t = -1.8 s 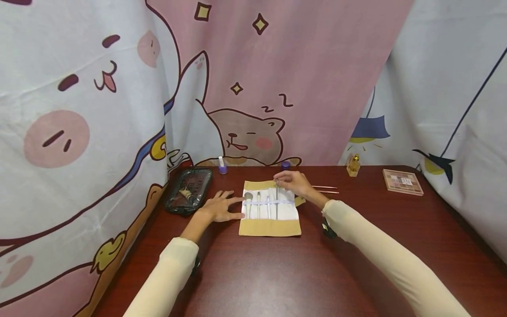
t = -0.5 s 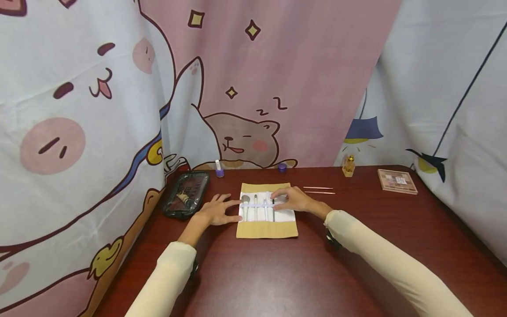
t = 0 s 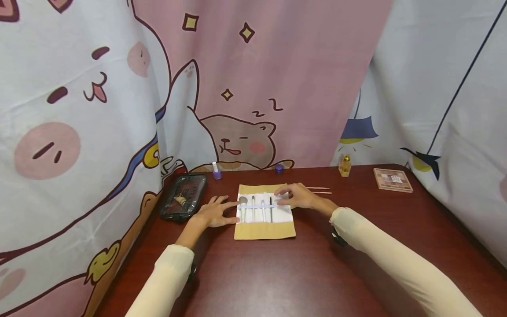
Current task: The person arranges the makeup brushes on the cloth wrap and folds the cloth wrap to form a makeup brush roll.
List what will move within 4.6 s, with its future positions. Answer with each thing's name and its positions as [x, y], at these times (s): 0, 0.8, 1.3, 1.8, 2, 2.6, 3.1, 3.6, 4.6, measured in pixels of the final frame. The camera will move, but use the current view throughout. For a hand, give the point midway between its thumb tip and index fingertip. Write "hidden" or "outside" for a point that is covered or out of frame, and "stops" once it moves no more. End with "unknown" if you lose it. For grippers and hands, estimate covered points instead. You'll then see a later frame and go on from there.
thin pink makeup brush: [319, 193] [319, 193] [319, 193] [316, 193] [317, 195] [319, 198] [320, 192] [311, 184] [288, 186]
right hand: [282, 200] [318, 188] [333, 190] [333, 194] [334, 194] [336, 196] [332, 184] [323, 172] [291, 174]

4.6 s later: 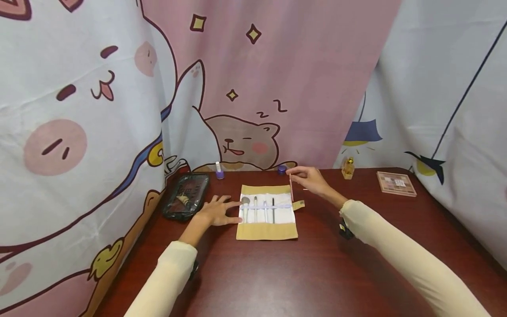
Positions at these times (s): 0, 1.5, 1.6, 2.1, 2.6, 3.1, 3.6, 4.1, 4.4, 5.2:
thin pink makeup brush: [292, 188] [281, 202] [281, 204] [282, 211] stops
right hand: [294, 175] [284, 190] [284, 192] [286, 202] [286, 208] [287, 207] [298, 196] [320, 185] [329, 184] [332, 191]

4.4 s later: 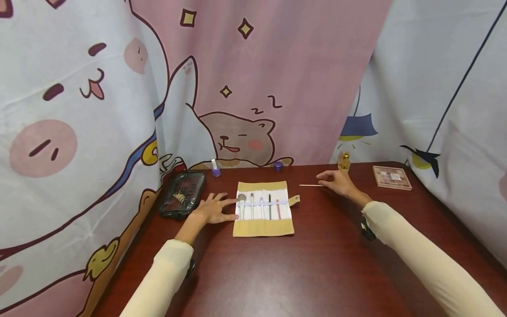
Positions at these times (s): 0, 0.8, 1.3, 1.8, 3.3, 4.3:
thin pale pink makeup brush: [313, 185] [312, 186] [314, 186] [313, 191] [297, 182] [280, 186]
right hand: [324, 180] [328, 186] [330, 185] [329, 188] [302, 168] [285, 174]

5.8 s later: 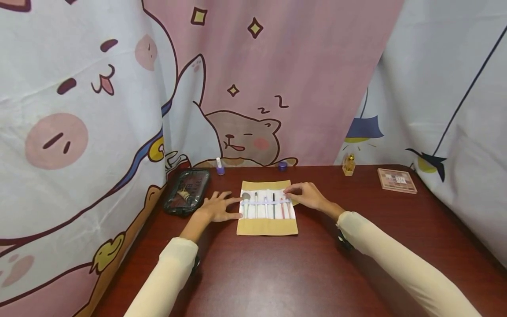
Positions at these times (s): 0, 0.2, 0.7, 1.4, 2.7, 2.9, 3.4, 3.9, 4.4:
yellow and white cloth brush wrap: [268, 208] [268, 208] [268, 208] [268, 208] [280, 214] [286, 216] stops
thin dark makeup brush: [274, 206] [274, 206] [274, 206] [274, 206] [283, 205] [284, 207] [284, 207] [284, 208] hidden
thin pink makeup brush: [283, 209] [283, 209] [283, 209] [283, 209] [288, 200] [288, 201] [288, 201] [287, 201] [288, 210]
left hand: [247, 207] [248, 207] [247, 207] [248, 208] [268, 240] [277, 246] [264, 236] [261, 232] [260, 224]
right hand: [291, 195] [291, 199] [292, 204] [293, 200] [315, 207] [316, 204] [315, 230] [317, 232] [317, 219]

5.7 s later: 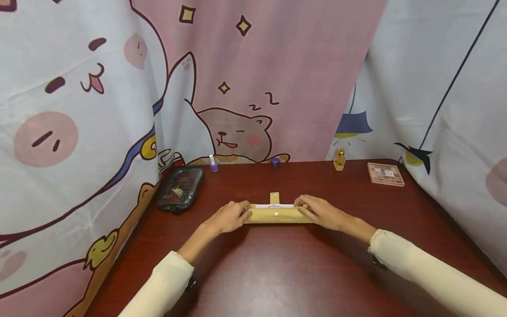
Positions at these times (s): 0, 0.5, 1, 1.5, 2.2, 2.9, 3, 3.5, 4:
left hand: [258, 212] [257, 204] [267, 200] [278, 197] [278, 197] [280, 204] stops
right hand: [302, 208] [298, 202] [283, 207] stops

